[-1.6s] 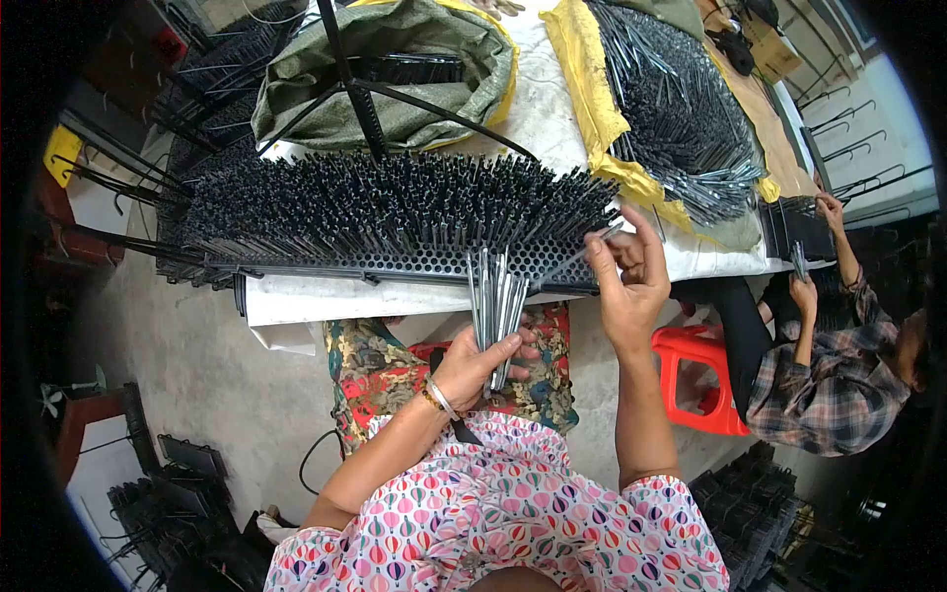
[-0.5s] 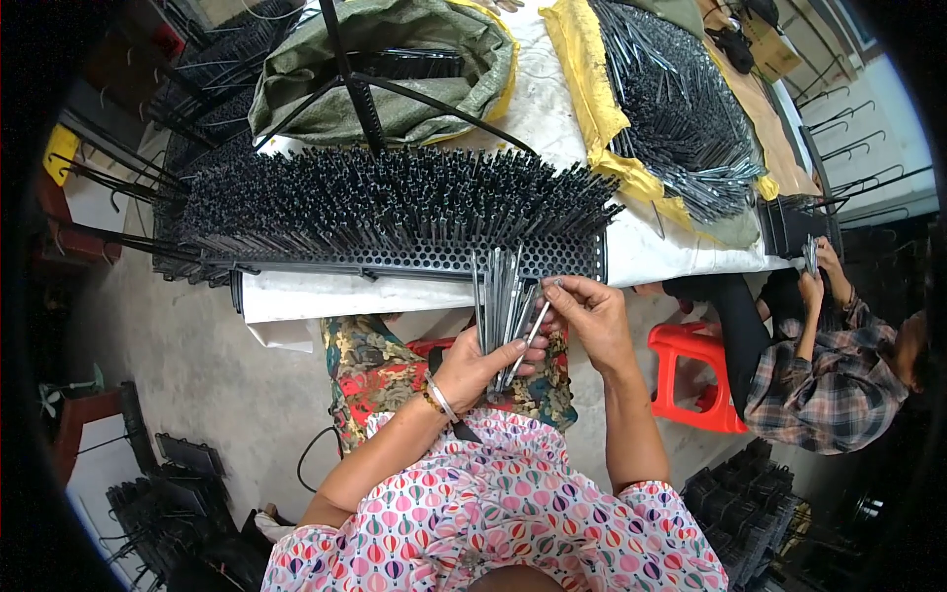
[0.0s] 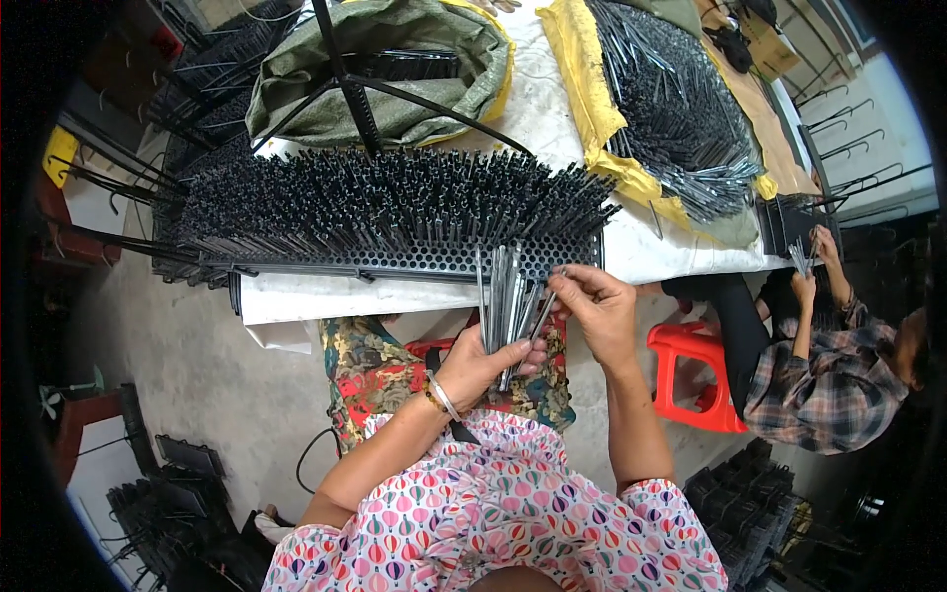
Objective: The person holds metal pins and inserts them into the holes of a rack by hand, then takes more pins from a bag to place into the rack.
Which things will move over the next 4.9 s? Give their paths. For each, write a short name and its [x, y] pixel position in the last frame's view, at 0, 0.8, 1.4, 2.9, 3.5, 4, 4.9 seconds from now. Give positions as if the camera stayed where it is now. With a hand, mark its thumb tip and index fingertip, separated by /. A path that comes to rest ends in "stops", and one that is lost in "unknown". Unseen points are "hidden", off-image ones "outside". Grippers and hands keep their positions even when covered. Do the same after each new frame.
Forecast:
a few metal pins: [545, 311] [547, 321] [582, 225] hidden hidden hidden hidden
a few metal pins: hidden hidden hidden hidden [546, 319] [615, 247] [582, 232]
right hand: [559, 280]/[558, 270] [572, 286]/[570, 270] [605, 220]/[610, 201] [580, 260]/[587, 238] [565, 276]/[558, 265] [651, 231]/[646, 222] [593, 229]/[597, 210]

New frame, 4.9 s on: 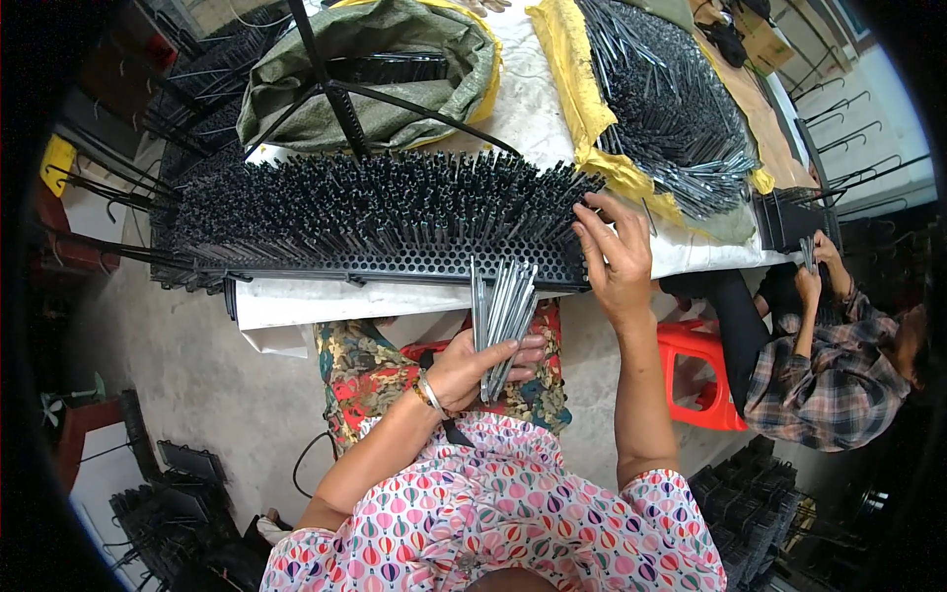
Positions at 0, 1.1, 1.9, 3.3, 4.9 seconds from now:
bundle of metal pins: [502, 318] [498, 314] [493, 316] [503, 316] [474, 315]
a few metal pins: hidden [526, 320] [534, 324] [579, 232] [538, 227]
left hand: [516, 341]/[528, 328] [514, 338]/[526, 331] [511, 334]/[524, 324] [517, 342]/[528, 327] [493, 337]/[504, 324]
right hand: [581, 228]/[584, 208] [545, 305]/[553, 286] [534, 375]/[524, 364] [600, 235]/[603, 214] [561, 220]/[567, 203]

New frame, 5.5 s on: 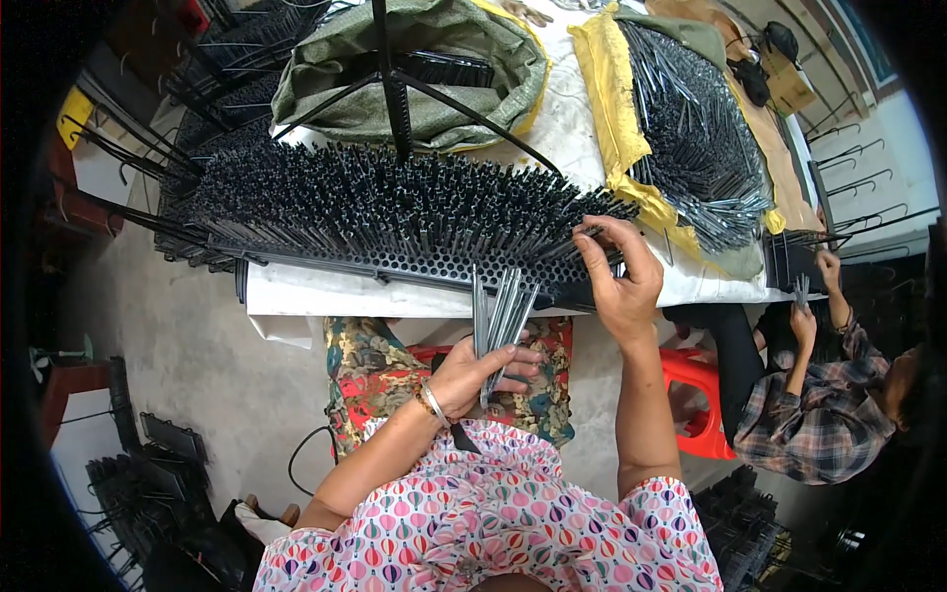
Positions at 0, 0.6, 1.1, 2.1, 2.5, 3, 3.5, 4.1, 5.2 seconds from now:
bundle of metal pins: [499, 326] [499, 324] [500, 326] [509, 326] [508, 323] [508, 319] [504, 319] [510, 323] [518, 332]
a few metal pins: hidden hidden hidden hidden hidden hidden [540, 326] [599, 252] hidden
right hand: [583, 239]/[590, 221] [574, 239]/[583, 222] [561, 250]/[568, 234] [597, 244]/[612, 228] [582, 279]/[589, 263] [525, 382]/[526, 355] [547, 376]/[536, 363] [622, 248]/[632, 231] [564, 291]/[569, 279]

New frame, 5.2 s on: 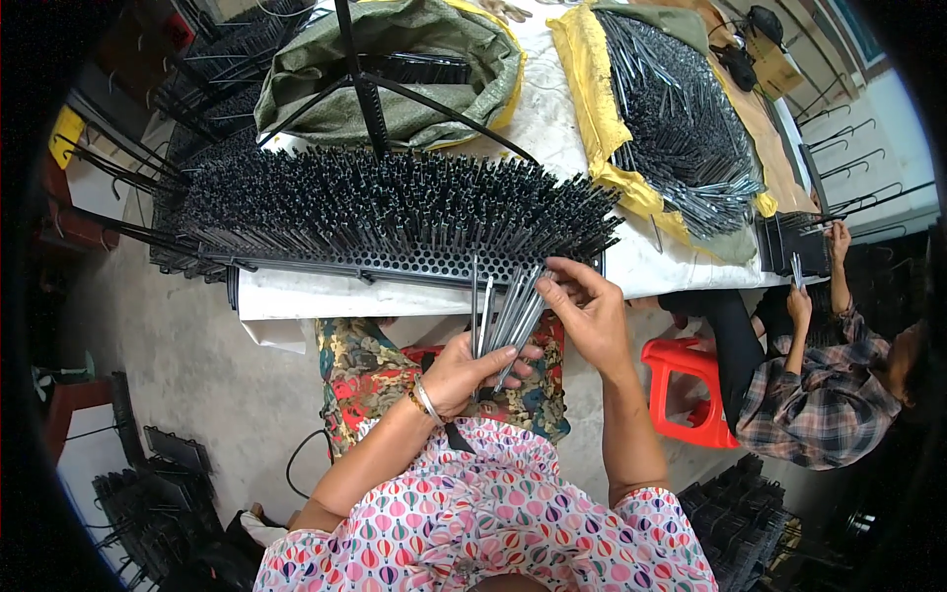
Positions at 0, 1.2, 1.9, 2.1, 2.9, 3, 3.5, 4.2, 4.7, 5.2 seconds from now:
a few metal pins: [527, 318] [592, 241] [591, 241] [590, 240] hidden hidden hidden hidden hidden hidden
a few metal pins: hidden hidden hidden hidden hidden hidden [541, 324] [614, 251] [606, 251] [599, 250]
left hand: [514, 347]/[526, 336] [514, 343]/[523, 334] [517, 343]/[526, 331] [515, 340]/[523, 325] [521, 356]/[533, 334] [525, 363]/[540, 340] [523, 367]/[535, 355] [516, 338]/[525, 326] [514, 336]/[524, 319] [513, 339]/[525, 331]
right hand: [547, 282]/[552, 270] [622, 235]/[626, 222] [620, 238]/[625, 224] [612, 244]/[622, 228] [565, 288]/[572, 267] [551, 299]/[554, 281] [556, 296]/[551, 291] [640, 243]/[645, 232] [633, 247]/[646, 233] [614, 253]/[633, 232]

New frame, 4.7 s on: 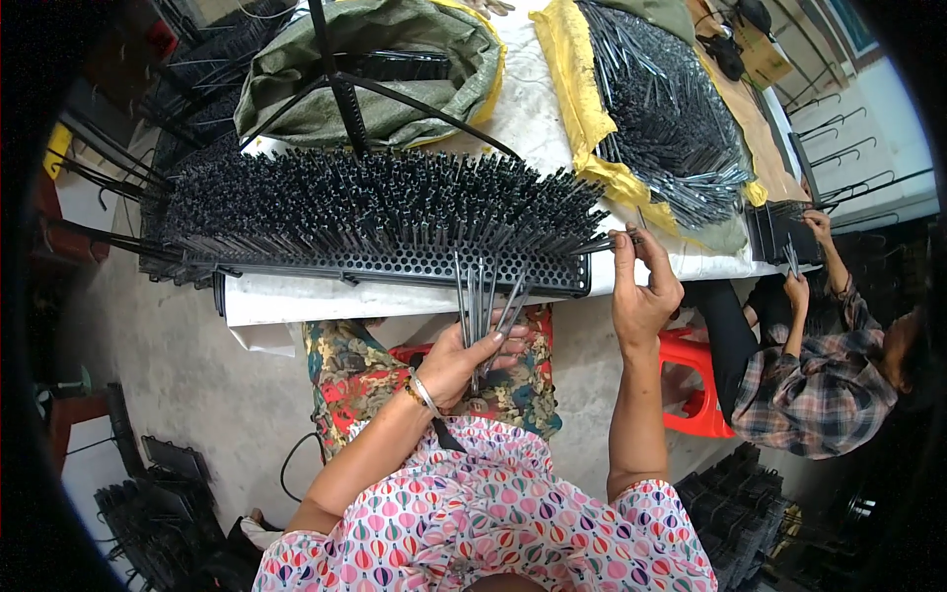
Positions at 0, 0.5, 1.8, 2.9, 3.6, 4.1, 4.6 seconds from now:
bundle of metal pins: [482, 317] [484, 318] [475, 318] [440, 316] stops
a few metal pins: hidden hidden hidden [469, 301] [484, 236] stops
left hand: [501, 333]/[511, 315] [500, 336]/[512, 327] [490, 333]/[505, 321] [451, 326]/[475, 323] stops
right hand: [620, 240]/[633, 225] [601, 246]/[620, 224] [509, 371]/[509, 350] [482, 357]/[465, 343] [515, 221]/[528, 202] [519, 219]/[533, 201] [509, 218]/[521, 198]

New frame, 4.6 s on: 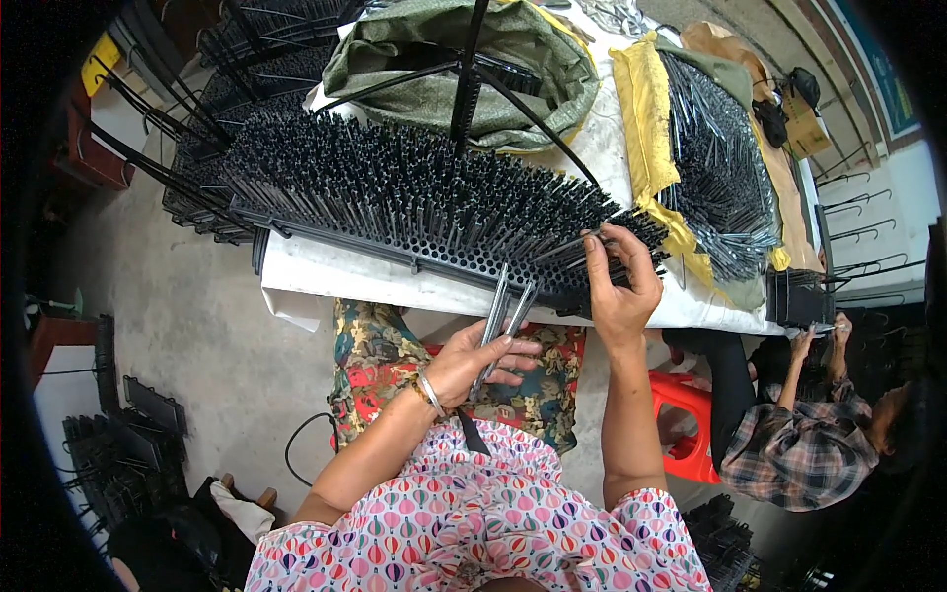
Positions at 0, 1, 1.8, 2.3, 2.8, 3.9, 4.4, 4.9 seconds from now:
bundle of metal pins: [499, 326] [507, 323] [532, 364] [515, 336] [504, 338] [508, 342] [511, 336] [520, 338]
a few metal pins: hidden [534, 323] [556, 333] [589, 251] [571, 249] [555, 256] hidden hidden
left hand: [509, 334]/[523, 326] [516, 346]/[530, 335] [535, 384]/[548, 376] [531, 340]/[543, 329] [518, 335]/[535, 327] [524, 341]/[541, 330] [527, 319]/[546, 314] [528, 327]/[549, 320]
right hand: [589, 242]/[604, 227] [550, 296]/[558, 281] [587, 297]/[578, 294] [615, 243]/[618, 233] [602, 241]/[604, 231] [575, 257]/[581, 235] [574, 327]/[574, 306] [540, 373]/[525, 358]

